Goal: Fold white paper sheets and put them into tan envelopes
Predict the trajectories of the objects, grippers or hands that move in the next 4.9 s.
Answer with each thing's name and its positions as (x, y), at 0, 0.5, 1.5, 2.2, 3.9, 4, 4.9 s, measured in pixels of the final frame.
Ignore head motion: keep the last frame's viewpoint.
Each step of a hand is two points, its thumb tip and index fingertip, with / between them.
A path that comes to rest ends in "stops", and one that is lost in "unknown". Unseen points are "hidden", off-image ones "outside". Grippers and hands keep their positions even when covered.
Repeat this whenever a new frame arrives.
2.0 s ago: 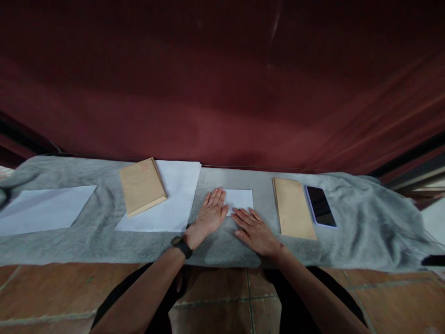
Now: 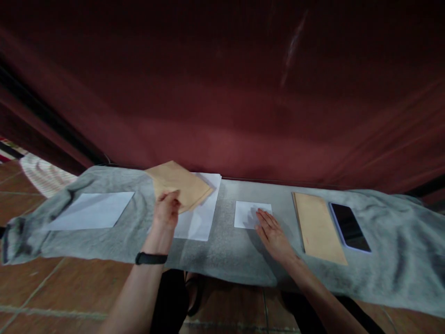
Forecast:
tan envelope: (177, 184) (241, 197) (257, 205) (252, 218) (259, 245) (259, 247) (254, 237)
left hand: (181, 191)/(174, 196) (256, 220)/(251, 213) (267, 250)/(260, 254) (250, 236)/(257, 207) (257, 263)/(273, 237) (257, 267)/(273, 237) (252, 250)/(266, 224)
right hand: (257, 228)/(254, 213) (267, 212)/(263, 208) (275, 214)/(270, 212) (271, 223)/(267, 221) (242, 241)/(238, 231) (239, 244)/(235, 230) (268, 238)/(267, 236)

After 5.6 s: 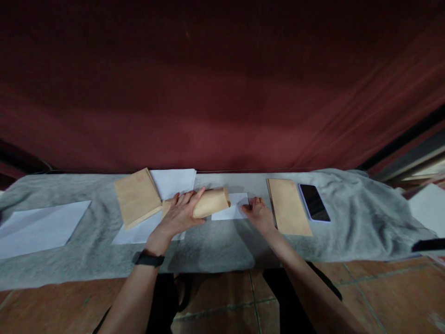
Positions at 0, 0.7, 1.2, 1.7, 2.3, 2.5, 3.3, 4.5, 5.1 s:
folded white paper: (232, 208) (248, 184) (239, 197) (241, 200) (243, 199) (243, 199) (243, 199) hidden hidden
tan envelope: (199, 205) (194, 206) (194, 205) (211, 204) (216, 207) (216, 207) (217, 208) (232, 188) (226, 200)
left hand: (201, 218)/(203, 188) (197, 221)/(196, 189) (199, 220)/(197, 187) (215, 221)/(216, 188) (219, 224)/(221, 191) (220, 224)/(222, 191) (220, 223)/(224, 191) (211, 198)/(205, 192) (223, 214)/(221, 204)
right hand: (243, 207)/(249, 205) (262, 188)/(264, 191) (253, 198)/(251, 201) (244, 201)/(243, 208) (241, 208)/(238, 212) (241, 209)/(237, 213) (245, 206)/(248, 201) (248, 198)/(246, 199) (254, 206)/(249, 204)

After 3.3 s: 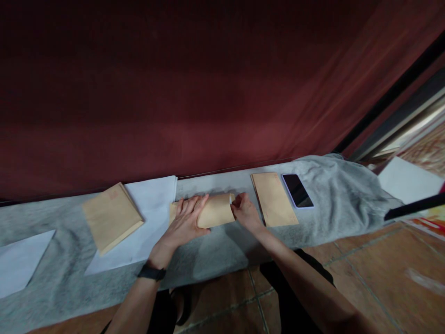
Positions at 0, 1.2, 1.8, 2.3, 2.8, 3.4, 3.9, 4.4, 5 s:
tan envelope: (203, 213) (215, 190) (211, 203) (213, 209) stops
left hand: (208, 228)/(207, 195) (195, 205)/(189, 199) (208, 220)/(206, 209) (202, 218)/(198, 205) (223, 197)/(224, 187) (223, 210)/(226, 198) (228, 243)/(229, 223) (224, 240)/(231, 230) (216, 237)/(224, 231)
right hand: (232, 206)/(235, 200) (233, 198)/(231, 200) (239, 206)/(235, 204) (223, 219)/(219, 206) (223, 219)/(220, 206) (230, 211)/(223, 213) (224, 214)/(219, 206) (222, 205)/(219, 194) (224, 209)/(221, 198)

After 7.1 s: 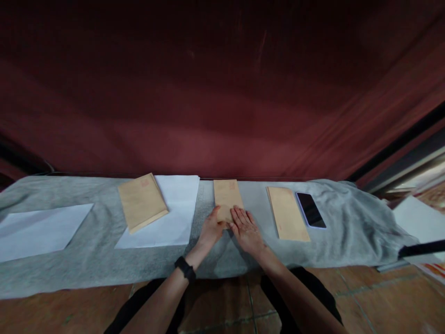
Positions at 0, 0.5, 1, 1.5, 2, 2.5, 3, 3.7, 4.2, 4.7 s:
tan envelope: (229, 203) (227, 203) (227, 204) (226, 205) (227, 201) (243, 191) (234, 203) (234, 202) (235, 205) (235, 201)
left hand: (224, 222)/(221, 207) (219, 224)/(219, 211) (230, 232)/(240, 223) (239, 238)/(239, 220) (222, 222)/(220, 204) (234, 213)/(224, 201) (229, 225)/(226, 209) (240, 210)/(240, 200) (245, 210)/(246, 198) (250, 230)/(252, 217)
right hand: (232, 224)/(232, 210) (238, 218)/(237, 205) (231, 199)/(231, 189) (232, 207)/(231, 197) (231, 239)/(230, 224) (246, 210)/(241, 215) (241, 223)/(237, 232) (231, 239)/(225, 234) (238, 231)/(235, 243) (253, 204)/(247, 211)

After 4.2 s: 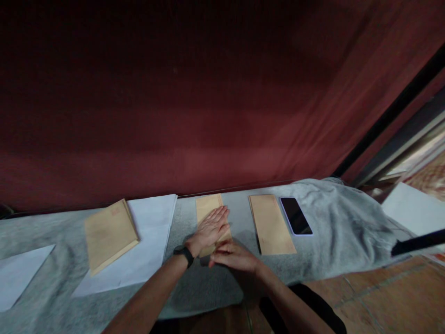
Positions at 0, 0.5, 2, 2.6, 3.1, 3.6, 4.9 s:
tan envelope: (213, 224) (212, 220) (213, 223) (213, 221) (213, 222) (214, 221) (269, 219)
left hand: (227, 226)/(228, 212) (231, 250)/(235, 233) (226, 248)/(226, 232) (226, 220)/(225, 209) (227, 256)/(225, 236) (205, 245)/(201, 238) (258, 237)/(256, 229)
right hand: (211, 257)/(209, 271) (229, 221)/(224, 229) (230, 243)/(226, 228) (229, 244)/(227, 226) (231, 242)/(227, 227) (227, 251)/(221, 238) unknown

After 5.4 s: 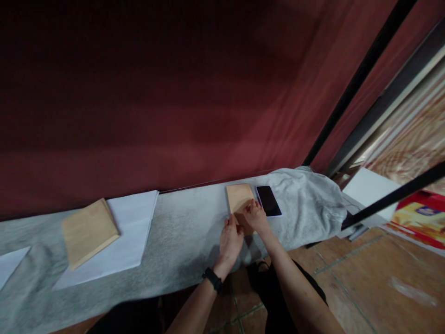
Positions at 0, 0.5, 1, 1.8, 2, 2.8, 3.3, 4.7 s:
white paper sheet: (121, 238) (121, 238) (121, 238) (121, 238) (121, 238) (118, 240) (154, 234) (190, 226)
left hand: (239, 229)/(234, 216) (242, 235)/(240, 218) (240, 234)/(241, 221) (243, 232)/(244, 218) (228, 233)/(228, 219) (141, 252)/(142, 248) (182, 239)/(187, 233) (189, 231)/(187, 218)
right hand: (247, 210)/(251, 200) (248, 208)/(249, 203) (247, 210)/(249, 201) (241, 211)/(246, 199) (231, 211)/(231, 200) (193, 237)/(188, 226) (192, 220)/(188, 222) (218, 216)/(218, 211)

